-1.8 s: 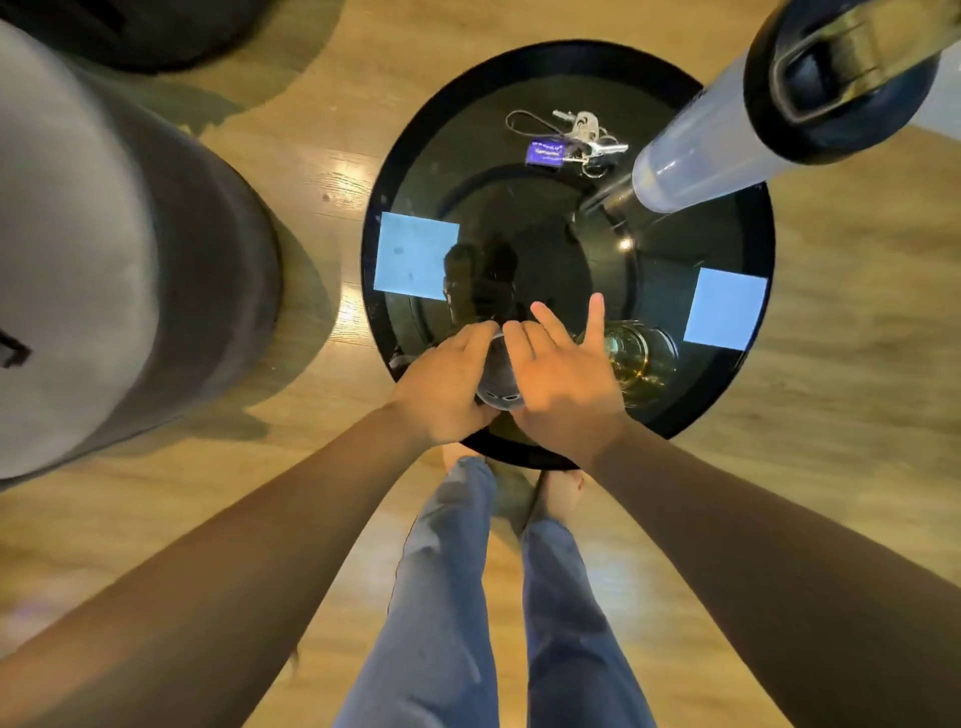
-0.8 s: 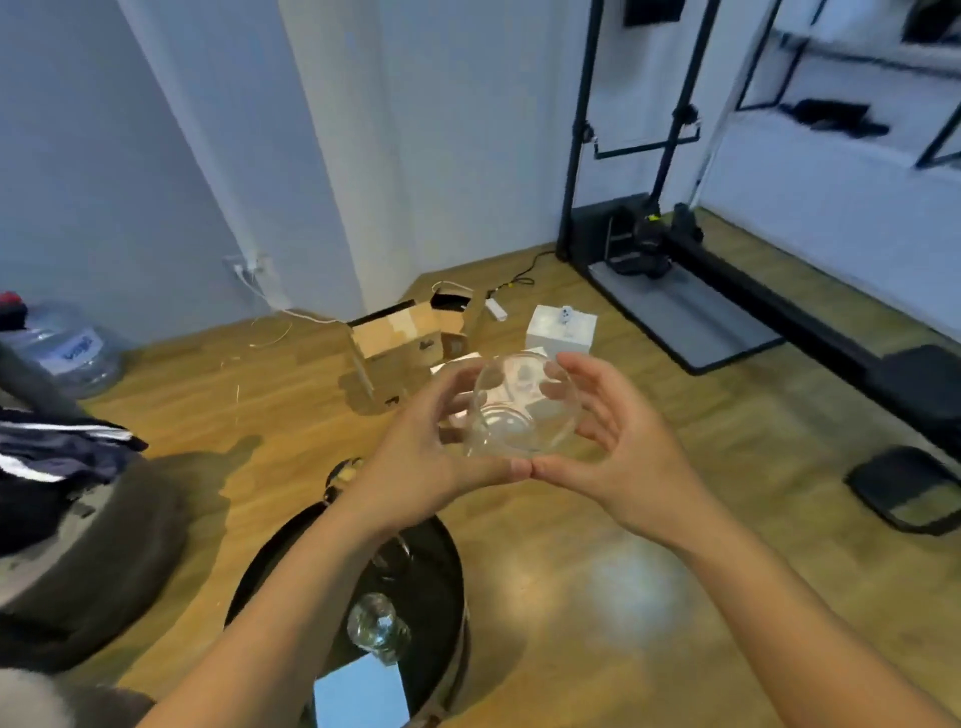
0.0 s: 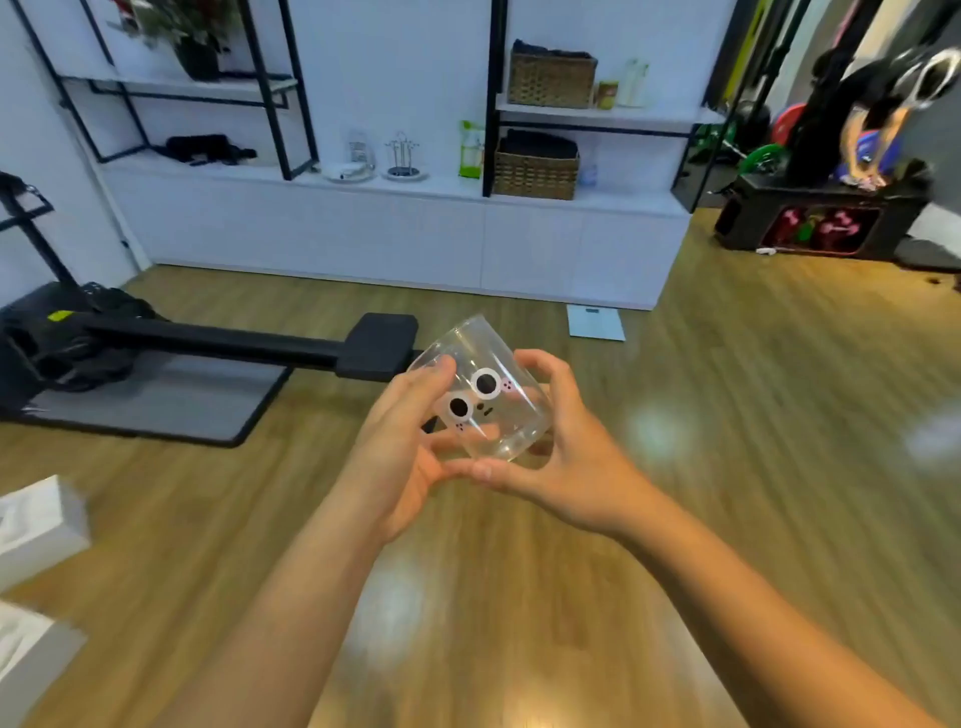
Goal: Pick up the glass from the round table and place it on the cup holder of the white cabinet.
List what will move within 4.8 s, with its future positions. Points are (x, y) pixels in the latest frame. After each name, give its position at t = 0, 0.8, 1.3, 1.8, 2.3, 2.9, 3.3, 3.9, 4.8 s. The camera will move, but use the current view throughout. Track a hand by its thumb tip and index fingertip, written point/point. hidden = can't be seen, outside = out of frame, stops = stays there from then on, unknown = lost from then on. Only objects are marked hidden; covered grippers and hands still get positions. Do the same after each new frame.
clear glass with cartoon face: (483, 390) (606, 175) (571, 148) (518, 124) (457, 105) (414, 104) (395, 107) (395, 123) (394, 145)
left hand: (456, 364)/(462, 374) (594, 168)/(580, 195) (560, 152)/(551, 156) (513, 122)/(503, 131) (461, 106)/(447, 114) (419, 113)/(408, 110) (401, 118)/(388, 113) (394, 135)/(390, 126) (393, 148)/(392, 148)
right hand: (463, 471)/(507, 352) (615, 192)/(617, 173) (583, 149)/(580, 146) (525, 123)/(520, 128) (456, 98)/(450, 103) (411, 107)/(407, 103) (394, 110)/(388, 103) (394, 132)/(393, 123) (393, 155)/(395, 149)

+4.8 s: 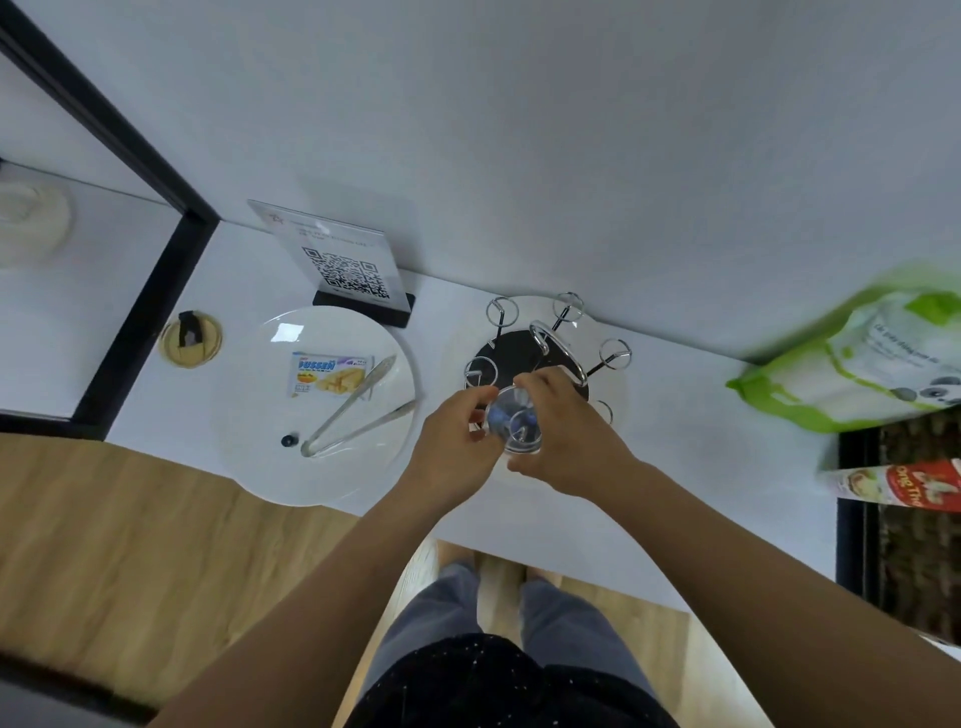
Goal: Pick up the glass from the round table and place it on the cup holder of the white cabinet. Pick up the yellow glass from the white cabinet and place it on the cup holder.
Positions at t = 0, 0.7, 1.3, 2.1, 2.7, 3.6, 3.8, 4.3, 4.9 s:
clear glass with cartoon face: (515, 419) (528, 422) (535, 439) stops
left hand: (507, 419)/(500, 385) (494, 415)/(499, 380) (745, 421)/(793, 401) unknown
right hand: (506, 461)/(516, 381) (525, 451)/(546, 387) (808, 511)/(837, 465) unknown

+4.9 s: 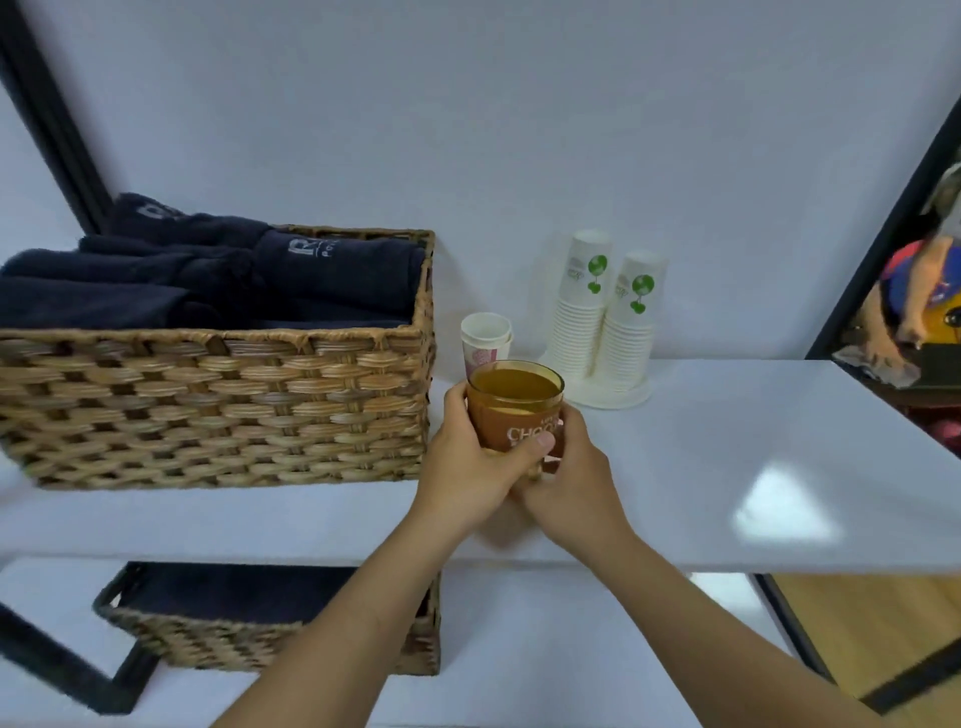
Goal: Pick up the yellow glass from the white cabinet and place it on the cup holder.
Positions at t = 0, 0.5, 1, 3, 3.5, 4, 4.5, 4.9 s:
yellow glass with brown band: (515, 413) (418, 311) hidden outside outside outside outside outside
left hand: (554, 440)/(492, 377) (495, 345)/(350, 238) unknown
right hand: (486, 472)/(525, 398) (381, 450)/(459, 258) unknown

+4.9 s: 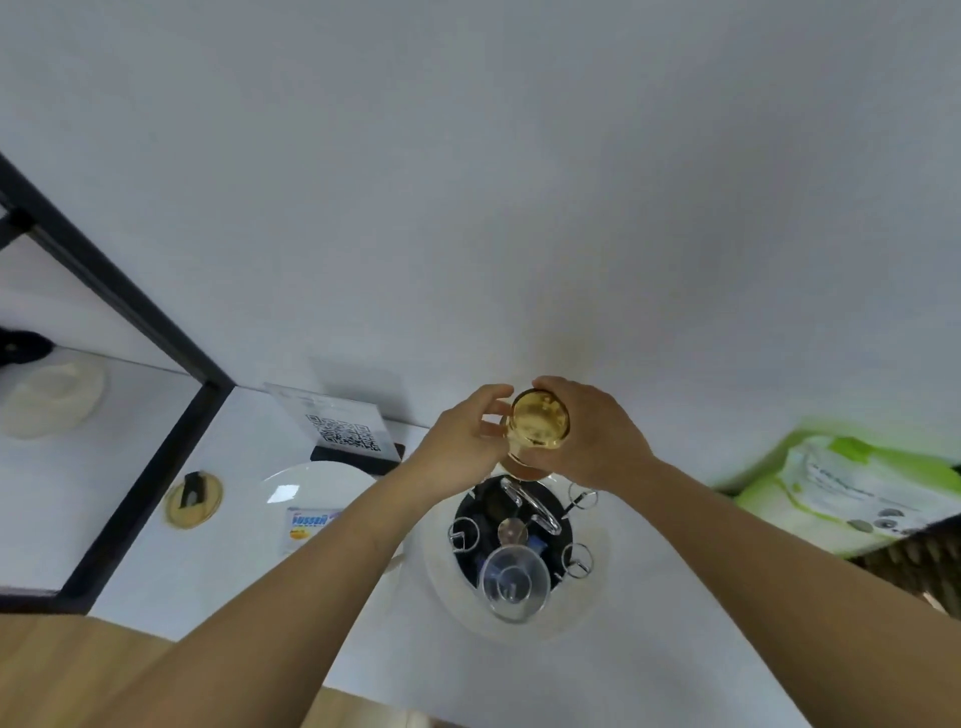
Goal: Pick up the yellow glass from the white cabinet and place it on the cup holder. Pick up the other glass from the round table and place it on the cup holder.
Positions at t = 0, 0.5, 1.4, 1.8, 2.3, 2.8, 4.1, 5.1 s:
yellow glass with brown band: (535, 429) (531, 450) (529, 456) (529, 456) (530, 457) (556, 488) hidden hidden
left hand: (505, 441)/(515, 390) (500, 457)/(517, 426) (509, 467)/(526, 434) (502, 468)/(522, 432) (498, 458)/(511, 421) (573, 438)/(593, 398) unknown
right hand: (511, 452)/(529, 386) (514, 478)/(532, 414) (514, 482)/(537, 431) (511, 484)/(546, 417) (510, 477)/(548, 417) (597, 492)/(636, 430) unknown

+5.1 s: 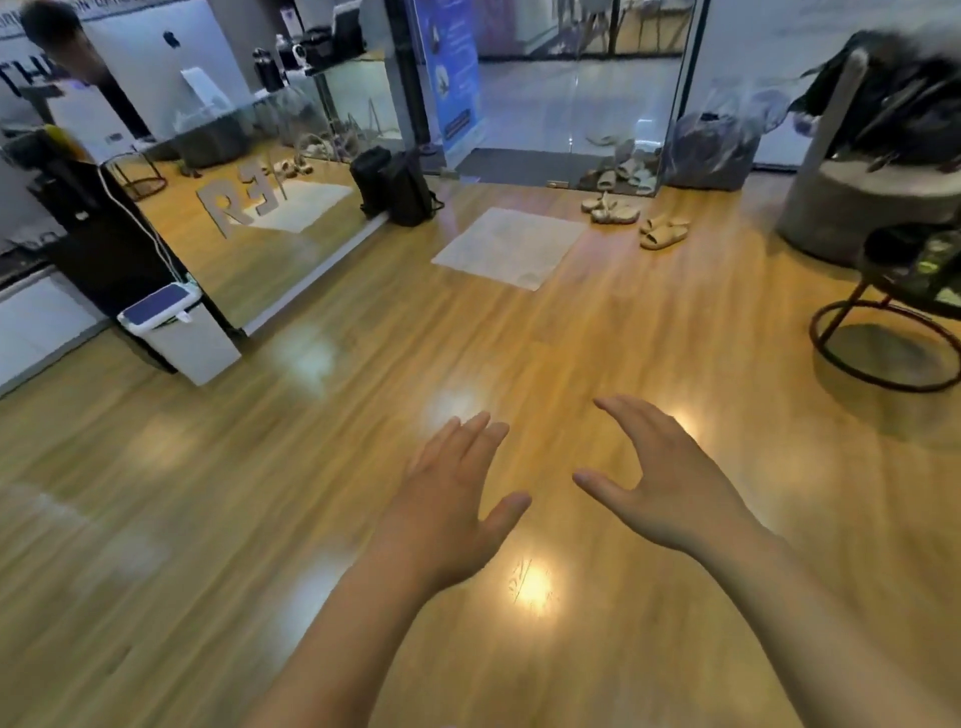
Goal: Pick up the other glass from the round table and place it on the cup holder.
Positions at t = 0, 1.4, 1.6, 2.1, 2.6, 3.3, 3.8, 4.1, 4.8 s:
pale amber tinted glass: hidden (938, 254) (938, 254) (938, 254) (938, 254) (938, 253) outside outside outside
left hand: (526, 490)/(504, 417) (785, 113)/(796, 93) (815, 112)/(830, 95) (892, 83)/(914, 70) (954, 135)/outside (933, 239)/outside outside outside outside
right hand: (575, 472)/(595, 393) (808, 126)/(845, 107) (827, 124)/(860, 108) (893, 98)/(931, 88) outside (925, 244)/outside outside outside outside

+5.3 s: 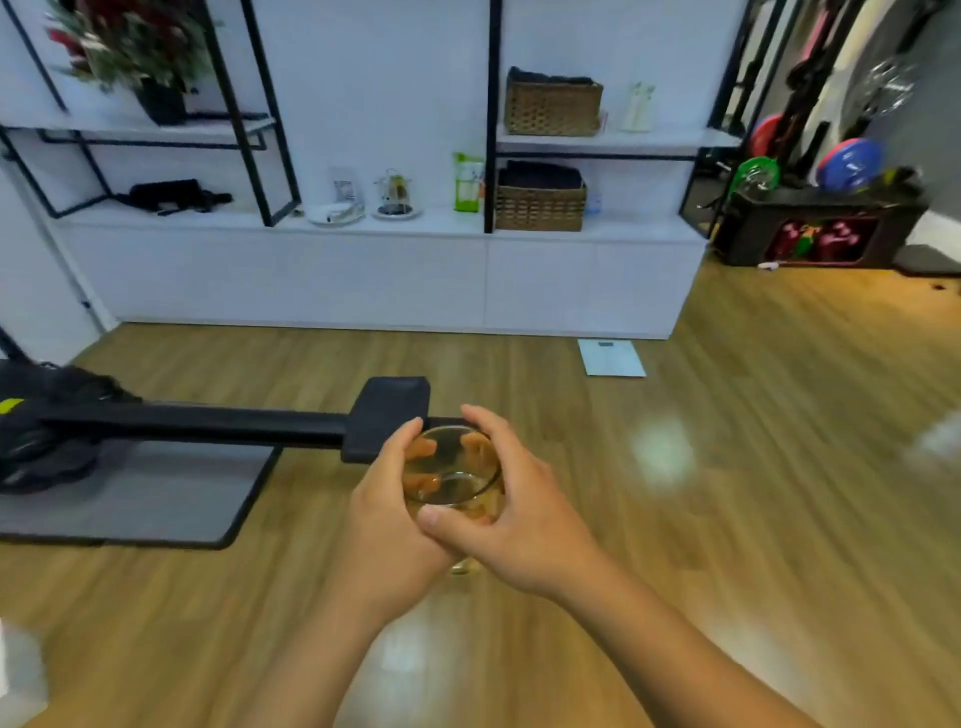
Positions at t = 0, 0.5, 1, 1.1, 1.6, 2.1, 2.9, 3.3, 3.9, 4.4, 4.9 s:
pale amber tinted glass: (453, 480) (598, 261) (569, 186) (557, 183) (495, 152) (428, 138) (385, 129) (367, 134) (369, 153) (375, 167) (375, 185)
left hand: (484, 527)/(427, 414) (621, 279)/(589, 224) (594, 188)/(556, 159) (582, 184)/(545, 159) (511, 140)/(483, 129) (438, 124)/(411, 124) (384, 123)/(372, 119) (369, 135)/(359, 126) (373, 148)/(365, 144) (379, 163)/(374, 158) (378, 179)/(374, 174)
right hand: (420, 517)/(459, 402) (588, 262)/(613, 212) (579, 178)/(581, 155) (567, 179)/(569, 158) (501, 159)/(503, 142) (443, 141)/(438, 130) (383, 121)/(382, 109) (367, 128)/(364, 118) (365, 142)/(370, 140) (378, 149)/(376, 157) (377, 171)/(377, 175)

